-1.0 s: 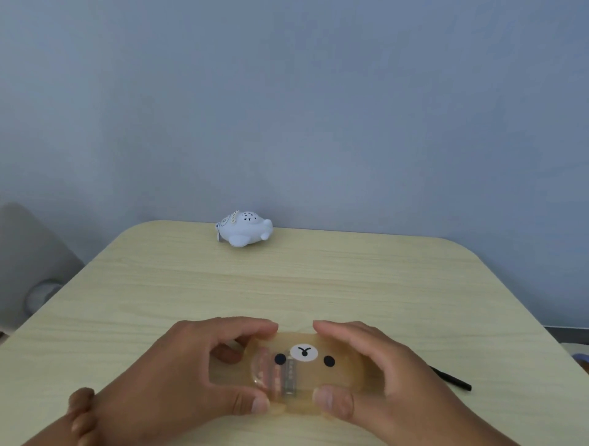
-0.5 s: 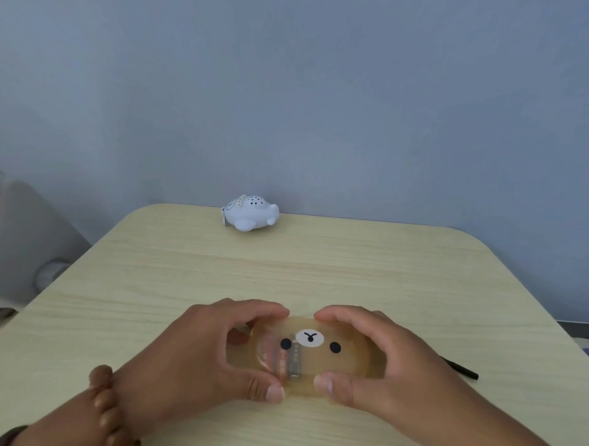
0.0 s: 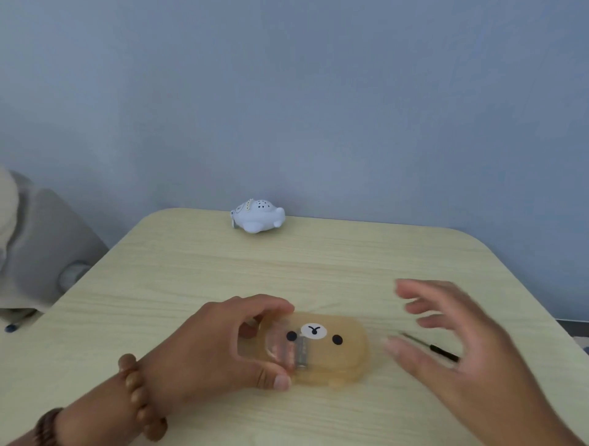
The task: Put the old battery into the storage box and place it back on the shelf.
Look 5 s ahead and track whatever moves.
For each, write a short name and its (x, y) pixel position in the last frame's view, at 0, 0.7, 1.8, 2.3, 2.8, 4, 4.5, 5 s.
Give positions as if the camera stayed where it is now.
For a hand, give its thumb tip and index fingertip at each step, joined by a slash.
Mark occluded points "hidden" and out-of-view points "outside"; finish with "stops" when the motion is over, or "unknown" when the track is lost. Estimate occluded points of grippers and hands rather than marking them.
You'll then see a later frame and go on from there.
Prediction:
translucent yellow bear-face storage box: (314, 348) (237, 298) hidden hidden hidden hidden hidden hidden
small black-handled screwdriver: (435, 349) (350, 296) hidden hidden hidden hidden hidden hidden
left hand: (293, 393)/(299, 309) (211, 337)/(227, 270) unknown
right hand: (379, 353)/(387, 291) (351, 303)/(343, 300) unknown

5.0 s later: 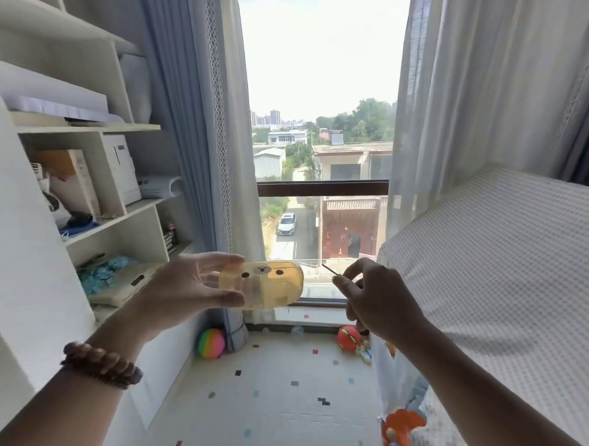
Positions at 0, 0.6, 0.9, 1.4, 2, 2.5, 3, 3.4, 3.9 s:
translucent yellow bear-face storage box: (262, 285) (246, 219) (246, 205) (234, 188) (186, 184) (147, 186) (138, 200) stops
small black-handled screwdriver: (342, 278) (289, 217) (283, 204) (262, 189) (213, 184) (160, 186) (149, 194) (147, 197) (147, 200)
left hand: (241, 307)/(243, 263) (236, 223)/(239, 209) (241, 208)/(238, 197) (232, 190)/(225, 184) (188, 187)/(177, 181) (151, 188)/(136, 183) (139, 202)/(126, 195) (138, 199)/(127, 191) (140, 199)/(119, 196)
right hand: (337, 274)/(344, 281) (285, 216)/(289, 219) (280, 203)/(284, 206) (261, 189)/(263, 191) (209, 183)/(212, 185) (155, 185)/(159, 188) (146, 191)/(147, 194) (145, 195)/(147, 198) (146, 202)/(150, 202)

